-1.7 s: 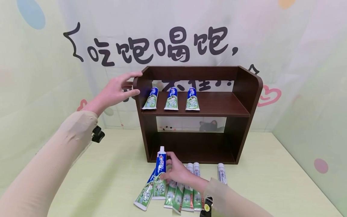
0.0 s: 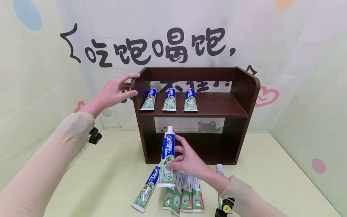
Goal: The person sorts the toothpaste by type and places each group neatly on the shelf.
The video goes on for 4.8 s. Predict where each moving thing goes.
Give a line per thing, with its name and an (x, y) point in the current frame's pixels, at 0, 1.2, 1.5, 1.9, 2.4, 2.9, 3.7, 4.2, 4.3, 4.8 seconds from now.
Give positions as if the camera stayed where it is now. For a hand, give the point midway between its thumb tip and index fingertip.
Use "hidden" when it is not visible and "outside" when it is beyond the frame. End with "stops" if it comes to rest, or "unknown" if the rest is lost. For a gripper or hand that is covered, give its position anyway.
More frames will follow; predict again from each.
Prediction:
blue and green toothpaste tube: (168, 157) (194, 118) (200, 107) (206, 94) (210, 86) (211, 87) (210, 93) (211, 96) (210, 96) (210, 99)
right hand: (164, 148) (190, 111) (196, 100) (202, 88) (206, 81) (206, 82) (205, 90) (206, 92) (205, 93) (204, 96)

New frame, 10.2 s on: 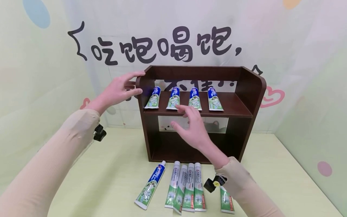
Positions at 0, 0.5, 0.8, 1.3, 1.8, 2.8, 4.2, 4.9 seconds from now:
blue and green toothpaste tube: (151, 185) (151, 185) (151, 185) (151, 185) (151, 185) (150, 184) (150, 180) (162, 170)
right hand: (168, 114) (158, 127) (154, 132) (152, 144) (150, 155) (145, 170) (142, 170) (156, 154)

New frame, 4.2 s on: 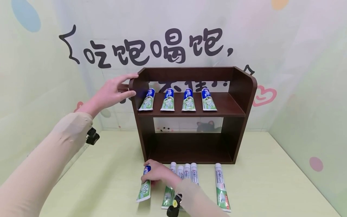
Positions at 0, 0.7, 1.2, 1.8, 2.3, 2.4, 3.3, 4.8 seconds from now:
blue and green toothpaste tube: (145, 183) (158, 172) (166, 168) (175, 166) (185, 165) (187, 165) (202, 145) (230, 110)
right hand: (138, 173) (152, 156) (161, 151) (170, 157) (180, 156) (181, 155) (198, 144) (227, 112)

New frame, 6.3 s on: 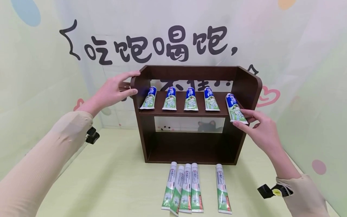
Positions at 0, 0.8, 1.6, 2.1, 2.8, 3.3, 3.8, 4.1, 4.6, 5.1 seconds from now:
blue and green toothpaste tube: (235, 109) (234, 105) (233, 102) stops
right hand: (231, 117) (230, 112) (227, 109) (227, 108) (230, 108) (227, 126) (222, 143) (220, 152) (219, 166) (217, 176)

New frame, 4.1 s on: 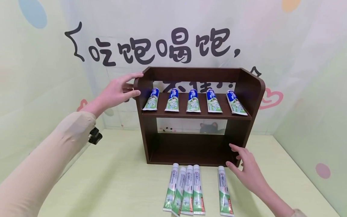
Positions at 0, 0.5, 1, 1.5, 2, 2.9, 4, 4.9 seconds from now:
white and green toothpaste tube: (224, 190) (224, 190) (224, 190) (224, 190) (224, 190) (221, 190) (211, 185) (191, 162)
right hand: (222, 153) (222, 167) (219, 178) (218, 183) (215, 185) (210, 185) (205, 179) (186, 158)

